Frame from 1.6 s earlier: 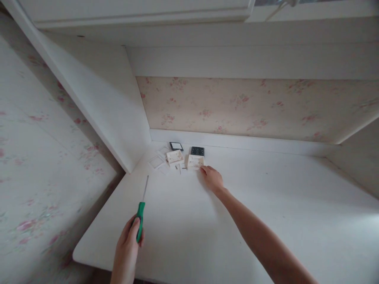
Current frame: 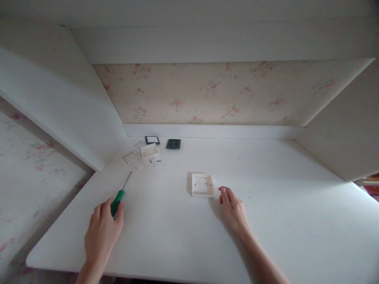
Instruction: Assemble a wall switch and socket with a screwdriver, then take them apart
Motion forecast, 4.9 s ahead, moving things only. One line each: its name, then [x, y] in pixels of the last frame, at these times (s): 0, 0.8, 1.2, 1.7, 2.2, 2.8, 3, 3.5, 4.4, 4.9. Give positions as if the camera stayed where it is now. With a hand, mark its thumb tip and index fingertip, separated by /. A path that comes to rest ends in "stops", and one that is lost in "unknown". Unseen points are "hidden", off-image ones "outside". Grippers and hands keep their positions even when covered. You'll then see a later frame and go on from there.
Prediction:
dark grey socket module: [174, 144] [174, 144] [174, 143] [178, 148] [184, 169] [201, 181] stops
left hand: [122, 205]/[114, 198] [156, 173]/[157, 173] [173, 145]/[170, 148] [177, 147]/[176, 149] [179, 175]/[179, 175] [194, 184]/[194, 184] [196, 186]/[195, 189] [196, 184]/[194, 188] [197, 184]/[195, 187] [194, 185]/[197, 185]
right hand: [223, 191]/[217, 193] [225, 189]/[219, 192] [229, 187]/[222, 192] [229, 187]/[222, 192] [226, 186]/[219, 190] [210, 186]/[207, 190] [213, 186]/[207, 190] [211, 185]/[206, 191] [210, 187]/[207, 193] [211, 186]/[208, 182]

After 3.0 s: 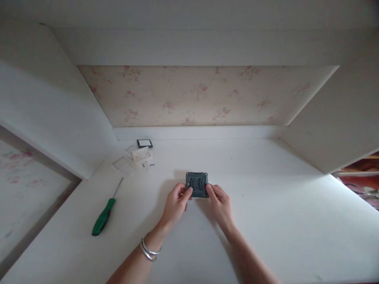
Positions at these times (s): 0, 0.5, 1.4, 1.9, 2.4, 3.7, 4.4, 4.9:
left hand: [191, 188]/[190, 192] [191, 187]/[189, 191] [192, 186]/[190, 190] [189, 187]/[192, 188] [191, 188]/[192, 184] [193, 199]/[189, 182] [191, 200]/[191, 185] [162, 181]/[165, 179]
right hand: [208, 187]/[202, 191] [206, 186]/[201, 193] [205, 188]/[202, 194] [206, 187]/[203, 183] [207, 186]/[204, 183] [207, 187]/[203, 183] [206, 187]/[204, 184] [208, 188]/[207, 184]

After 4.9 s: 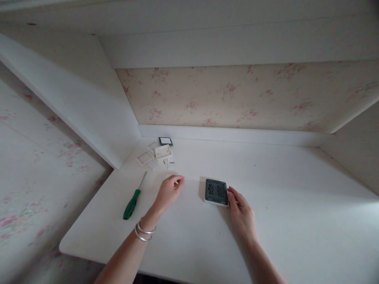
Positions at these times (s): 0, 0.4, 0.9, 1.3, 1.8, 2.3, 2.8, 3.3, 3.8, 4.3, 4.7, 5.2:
green-handled screwdriver: [135, 197] [135, 197] [135, 197] [135, 197] [135, 197] [131, 208] [157, 240] [218, 252] [254, 190] [239, 184] [237, 187] [239, 191]
small metal screw: [172, 163] hidden hidden hidden hidden [137, 220] [150, 207] [179, 181] [207, 182] [204, 181] [207, 184] [206, 185]
left hand: [184, 180]/[186, 179] [174, 162]/[174, 163] [173, 162]/[174, 164] [178, 174]/[177, 172] [140, 208]/[141, 205] [135, 220]/[137, 215] [146, 208]/[146, 202] [179, 182]/[179, 180] [208, 183]/[210, 182] [205, 183]/[206, 182] [207, 185]/[209, 185] [207, 187]/[210, 187]
right hand: [230, 194]/[228, 189] [233, 195]/[229, 190] [235, 195]/[230, 190] [239, 203]/[234, 198] [150, 218]/[146, 206] [136, 218]/[137, 214] [169, 240]/[157, 232] [206, 255]/[208, 239] [242, 187]/[251, 186] [229, 189]/[234, 185] [227, 189]/[231, 185] [228, 190]/[231, 186]

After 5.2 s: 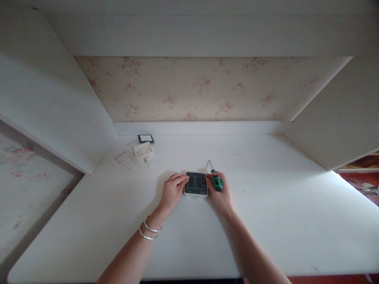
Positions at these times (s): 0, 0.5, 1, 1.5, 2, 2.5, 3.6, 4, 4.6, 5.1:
green-handled screwdriver: [214, 176] [215, 176] [215, 175] [214, 176] [214, 175] [209, 176] [208, 176] [231, 175] [216, 169] [199, 169]
left hand: [188, 179]/[191, 179] [189, 181]/[193, 179] [189, 180]/[192, 180] [189, 181]/[192, 180] [188, 181]/[192, 181] [188, 180]/[191, 180] [190, 196]/[188, 171] [190, 196]/[189, 173] [193, 200]/[189, 173] [193, 200]/[190, 174]
right hand: [208, 179]/[211, 175] [209, 180]/[211, 175] [209, 180]/[211, 175] [208, 180]/[211, 175] [208, 180]/[210, 175] [200, 192]/[204, 177] [200, 193]/[204, 176] [230, 179]/[231, 170] [219, 156]/[220, 159] [196, 157]/[202, 163]

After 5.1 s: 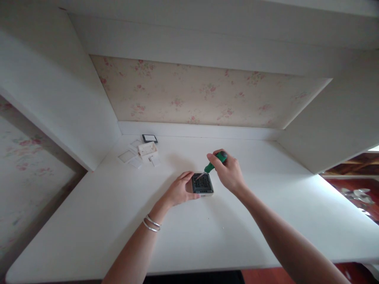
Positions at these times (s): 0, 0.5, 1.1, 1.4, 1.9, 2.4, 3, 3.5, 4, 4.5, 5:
green-handled screwdriver: [211, 166] [208, 167] [203, 165] [200, 162] [197, 162] [199, 164] [201, 166] [201, 164] [203, 166] [201, 163] [200, 164]
right hand: [209, 154]/[212, 161] [205, 156]/[209, 161] [198, 156]/[204, 162] [196, 159]/[196, 150] [192, 162]/[192, 152] [196, 164]/[199, 154] [197, 164]/[199, 156] [199, 169]/[195, 160] [197, 161]/[202, 160] [196, 170]/[191, 156] [197, 164]/[198, 159]

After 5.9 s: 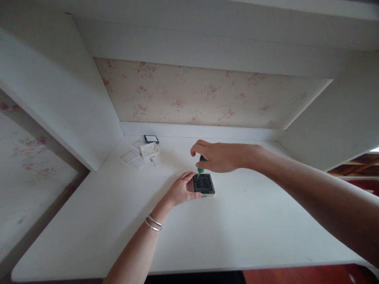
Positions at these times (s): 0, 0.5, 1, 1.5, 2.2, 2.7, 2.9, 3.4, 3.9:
right hand: [196, 163]/[194, 159] [195, 161]/[197, 156] [197, 161]/[196, 153] [198, 162]/[198, 152] [199, 163]/[197, 154] [196, 162]/[202, 154] [200, 166]/[198, 157] [205, 164]/[208, 159] [210, 161]/[211, 157]

